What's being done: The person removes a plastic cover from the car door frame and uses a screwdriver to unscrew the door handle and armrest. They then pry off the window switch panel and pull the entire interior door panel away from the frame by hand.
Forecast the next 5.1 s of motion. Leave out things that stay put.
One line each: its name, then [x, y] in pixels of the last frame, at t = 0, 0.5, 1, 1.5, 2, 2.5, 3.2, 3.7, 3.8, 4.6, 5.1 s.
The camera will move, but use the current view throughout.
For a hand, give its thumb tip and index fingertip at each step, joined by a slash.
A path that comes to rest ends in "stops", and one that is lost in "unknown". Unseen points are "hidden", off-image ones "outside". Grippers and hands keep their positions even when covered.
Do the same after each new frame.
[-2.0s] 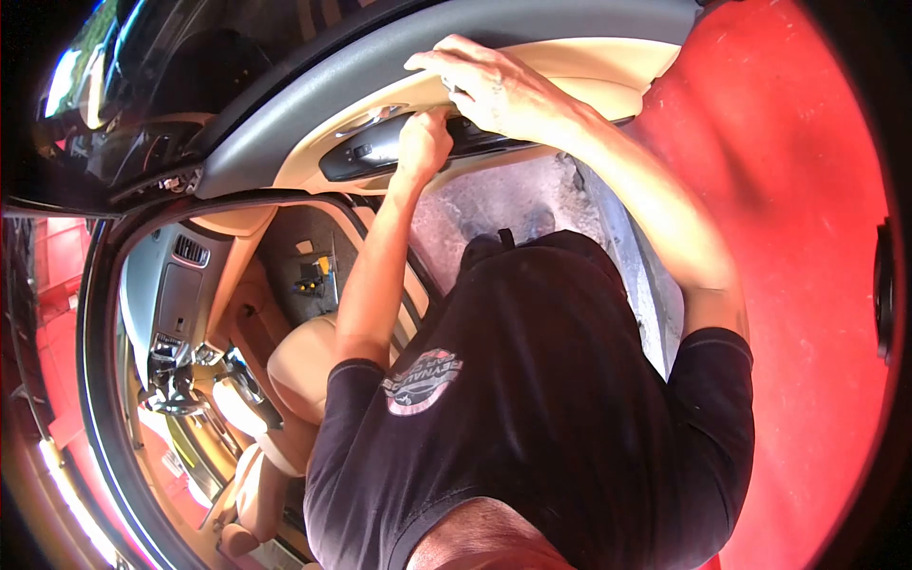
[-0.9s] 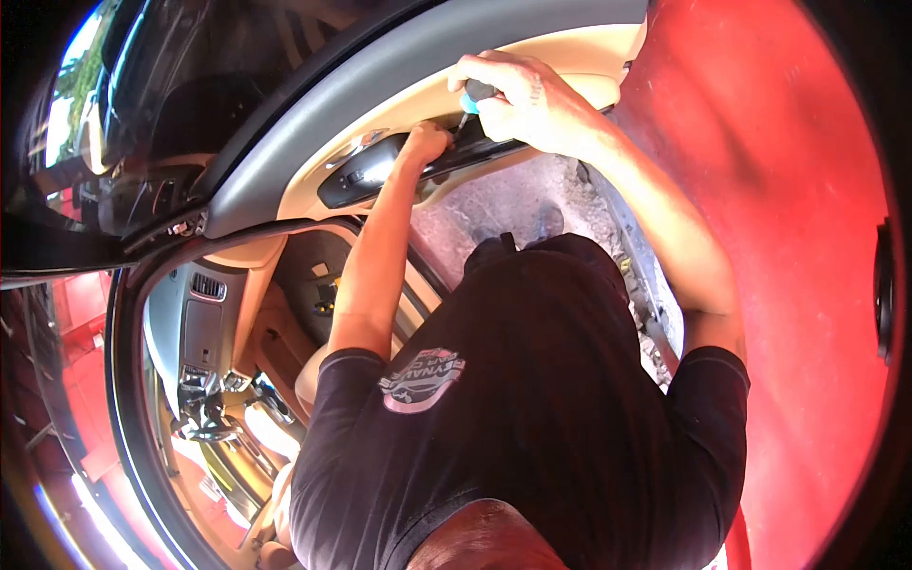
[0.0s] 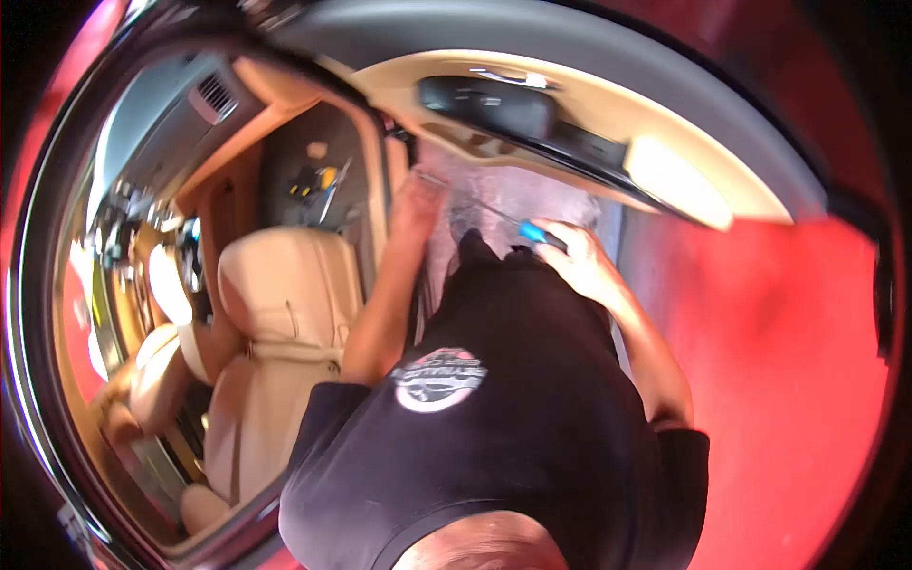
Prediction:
long screwdriver with blue and black handle: [522, 227] [404, 222] [418, 210] [352, 143] [340, 148] [332, 153] stops
left hand: [414, 172]/[422, 168] [312, 188]/[315, 185] [340, 165]/[343, 163] [375, 199]/[377, 196] [439, 260]/[441, 257] [441, 263]/[443, 259] [515, 173]/[516, 163] [573, 207]/[574, 198] [607, 197]/[612, 190] [621, 160]/[600, 156] [599, 155]/[584, 140]
right hand: [544, 250]/[536, 223] [399, 225]/[401, 213] [413, 218]/[418, 206] [347, 155]/[342, 140] [336, 163]/[327, 151] [420, 210]/[418, 194] [729, 231]/[721, 215] [721, 233]/[712, 214] [709, 230]/[698, 216] [672, 225]/[680, 214] [629, 225]/[636, 211]

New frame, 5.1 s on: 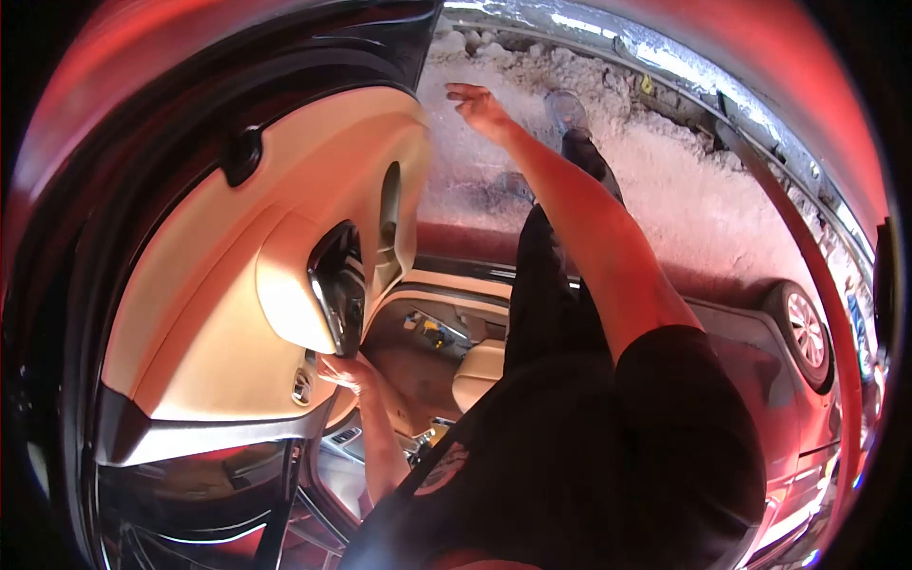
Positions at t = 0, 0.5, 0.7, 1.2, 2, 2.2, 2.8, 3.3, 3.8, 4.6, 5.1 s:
beige and grey interior door panel: [292, 278] [292, 278] [292, 278] [292, 278] [292, 278] [292, 278] [318, 247] [333, 267] [337, 273] [364, 269] [372, 226]
left hand: [329, 340]/[324, 334] [332, 343]/[327, 343] [326, 347]/[322, 344] [369, 363]/[357, 359] [520, 348]/[513, 340] [527, 351]/[525, 347] [386, 289]/[379, 281] [383, 294]/[376, 293] [384, 288]/[374, 295] [403, 248]/[394, 248] [402, 235]/[397, 229]
right hand: [461, 110]/[440, 92] [464, 161]/[448, 138] [447, 151]/[429, 119] [477, 246]/[463, 236] [415, 284]/[400, 281] [403, 287]/[392, 281] [402, 283]/[395, 279] [395, 293]/[386, 289] [393, 296]/[384, 291] [412, 276]/[397, 282] [431, 217]/[417, 207]

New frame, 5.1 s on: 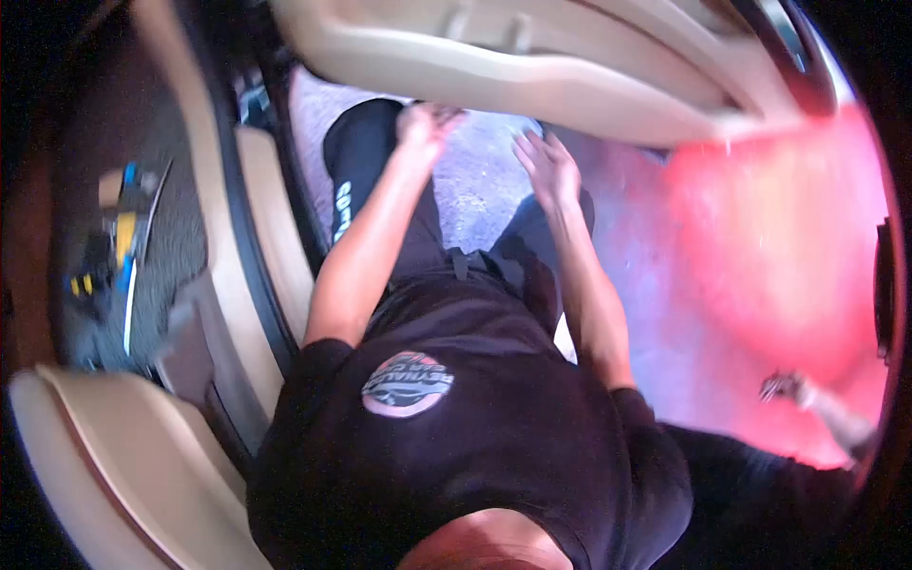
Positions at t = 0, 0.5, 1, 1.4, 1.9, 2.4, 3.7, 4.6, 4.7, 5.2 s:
beige and grey interior door panel: [598, 50] [578, 4] outside outside [550, 26] outside outside outside outside outside
left hand: [438, 96]/[444, 90] [561, 106]/[561, 90] [569, 79]/[550, 70] [513, 73]/[487, 68] [430, 39]/[404, 57] [409, 38]/[389, 63] outside outside outside outside
right hand: [547, 140]/[544, 121] [578, 128]/[559, 122] [512, 112]/[492, 116] [524, 123]/[507, 131] [445, 70]/[451, 66] [398, 80]/[418, 65] [738, 189]/[738, 180] [745, 189]/[738, 164] [724, 191]/[710, 168] [704, 192]/[695, 167]

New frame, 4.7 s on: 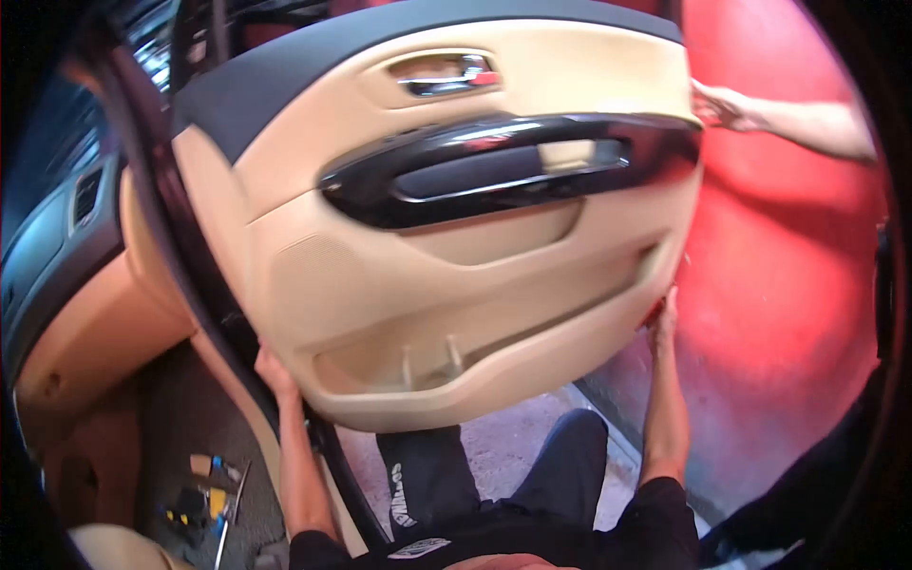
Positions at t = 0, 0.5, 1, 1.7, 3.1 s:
beige and grey interior door panel: [449, 214] [477, 207] [462, 216] [472, 226] [494, 247]
right hand: [674, 292]/[654, 287] [656, 314]/[637, 303] [640, 320]/[622, 308] [657, 309]/[642, 297] [650, 327]/[630, 324]

